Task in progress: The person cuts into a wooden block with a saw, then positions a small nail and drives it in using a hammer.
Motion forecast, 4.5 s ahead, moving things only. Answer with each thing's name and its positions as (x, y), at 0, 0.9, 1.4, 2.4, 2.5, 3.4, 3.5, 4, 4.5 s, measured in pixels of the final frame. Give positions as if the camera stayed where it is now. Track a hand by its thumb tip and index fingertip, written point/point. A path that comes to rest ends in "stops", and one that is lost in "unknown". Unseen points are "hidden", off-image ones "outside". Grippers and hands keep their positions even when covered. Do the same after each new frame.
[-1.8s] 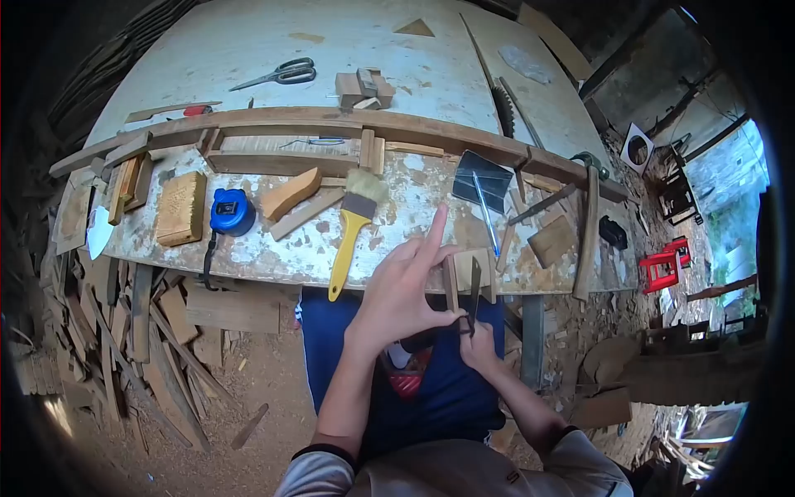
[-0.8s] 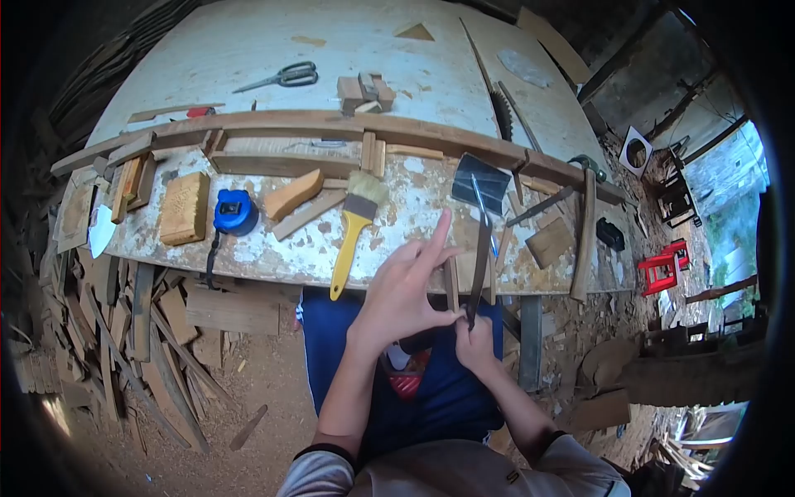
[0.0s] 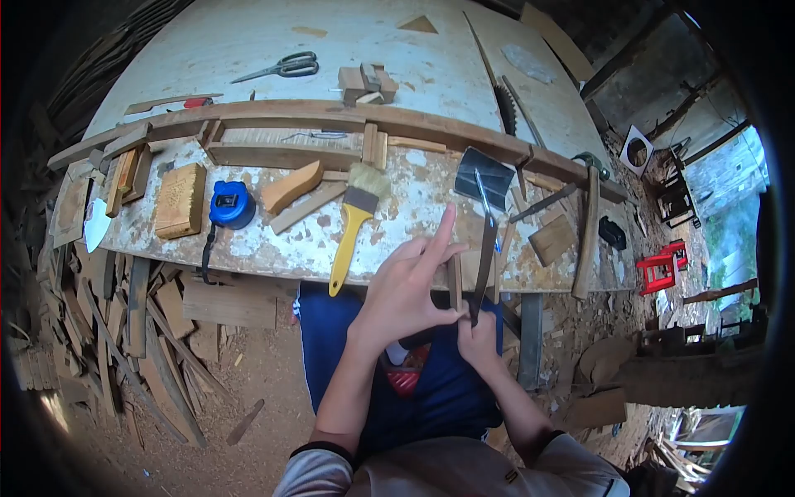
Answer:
small dark hand saw: (483, 272) (483, 282) (486, 271) (477, 295) (486, 275) (486, 281) (477, 301) (480, 294) (491, 274)
right hand: (459, 310)/(456, 313) (457, 309)/(454, 312) (456, 309)/(452, 312) (452, 318)/(448, 325) (453, 316)/(447, 326) (453, 317)/(449, 329) (451, 319)/(448, 328) (452, 315)/(447, 321) (456, 305)/(453, 315)

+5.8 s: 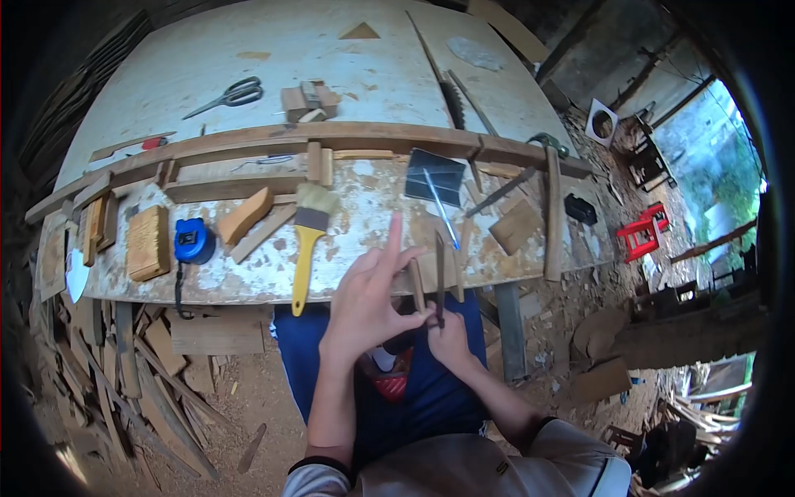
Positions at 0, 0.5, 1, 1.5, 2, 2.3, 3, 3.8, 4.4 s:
small dark hand saw: (440, 278) (429, 297) (425, 298) (431, 291) (436, 277) (436, 287) (434, 287) (446, 284) (446, 283)
left hand: (424, 311)/(391, 206) (424, 309)/(397, 208) (422, 310)/(399, 208) (421, 311)/(400, 209) (420, 315)/(402, 214) (416, 315)/(430, 244) stops

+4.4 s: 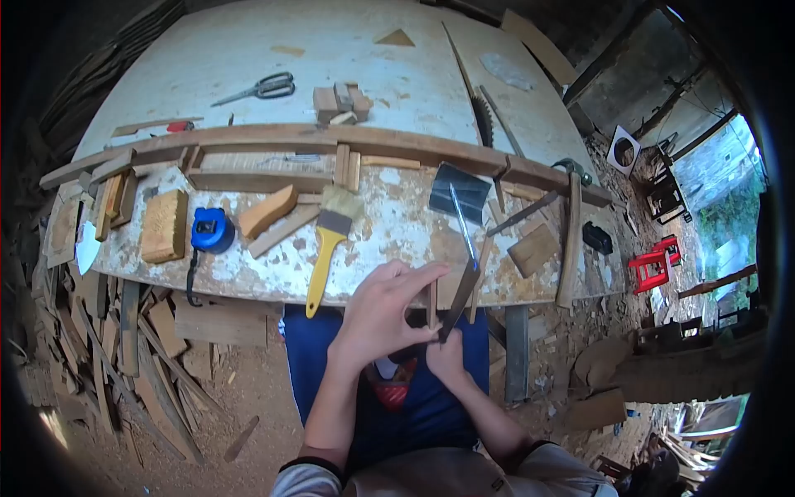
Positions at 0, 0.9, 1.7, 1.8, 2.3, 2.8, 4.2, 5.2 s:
small dark hand saw: (460, 299) (461, 295) (456, 288) (451, 309) (444, 299) (440, 291) (452, 296) (451, 299)
left hand: (435, 325)/(450, 267) (432, 327)/(450, 270) (430, 326)/(440, 266) (432, 328)/(446, 270) (433, 324)/(445, 265) (436, 316)/(439, 254) (436, 318)/(436, 251) unknown
right hand: (433, 323)/(428, 324) (435, 319)/(433, 321) (431, 324)/(426, 330) (436, 327)/(431, 330) (426, 329)/(422, 338) (437, 344)/(436, 350) (445, 345)/(441, 345) (444, 346)/(441, 348)

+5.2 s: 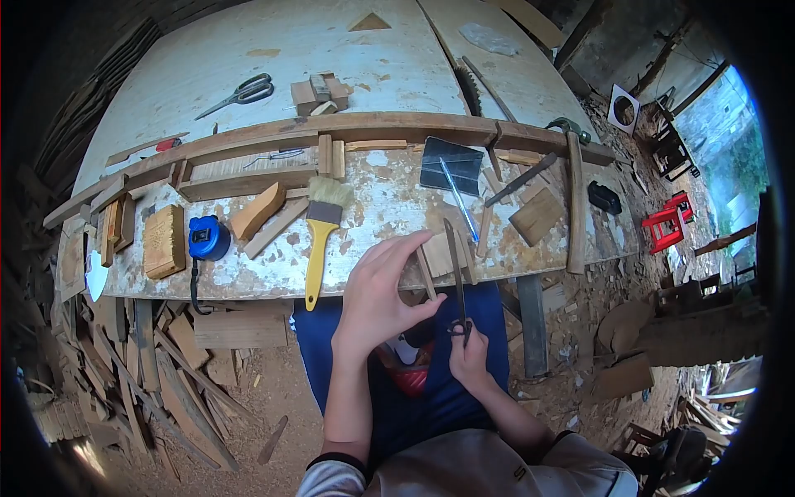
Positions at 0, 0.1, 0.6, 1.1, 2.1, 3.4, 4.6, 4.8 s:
right hand: (455, 326)/(452, 328) (455, 325)/(453, 327) (454, 327)/(451, 329) (453, 324)/(451, 326) (454, 324)/(453, 330) (452, 305)/(454, 318) (450, 301)/(449, 316) (448, 298)/(446, 312)

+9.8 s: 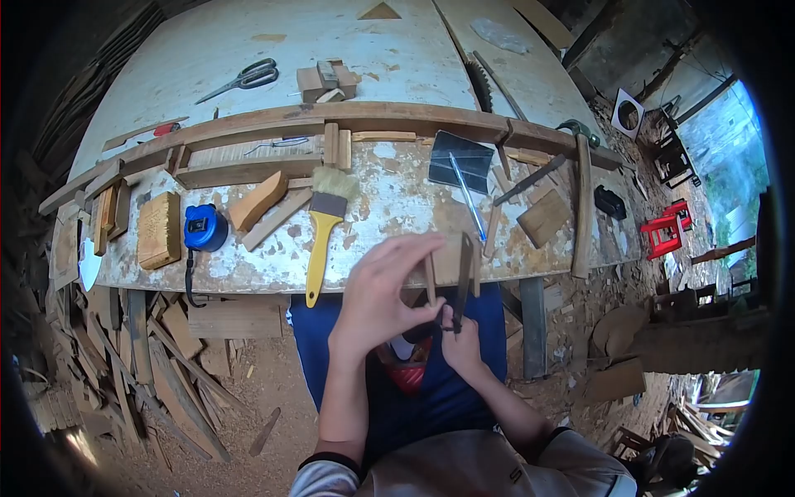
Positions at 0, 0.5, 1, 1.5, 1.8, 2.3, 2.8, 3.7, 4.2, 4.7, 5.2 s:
small dark hand saw: (462, 282) (471, 261) (471, 276) (471, 282) (474, 279) (474, 282) (472, 264) (473, 285) (474, 276) (477, 265) (482, 256)
left hand: (437, 299)/(442, 241) (442, 302)/(450, 242) (441, 304)/(448, 244) (441, 305)/(450, 246) (444, 303)/(450, 247) (441, 307)/(453, 252) (439, 306)/(452, 253) (443, 309)/(460, 254) (448, 306)/(461, 255) (445, 309)/(459, 255) (443, 305)/(453, 250)
right hand: (445, 309)/(441, 321) (454, 296)/(452, 311) (449, 294)/(446, 304) (451, 294)/(447, 301) (448, 296)/(444, 305) (448, 298)/(443, 306) (456, 298)/(456, 310) (449, 302)/(446, 310) (454, 295)/(449, 306) stops

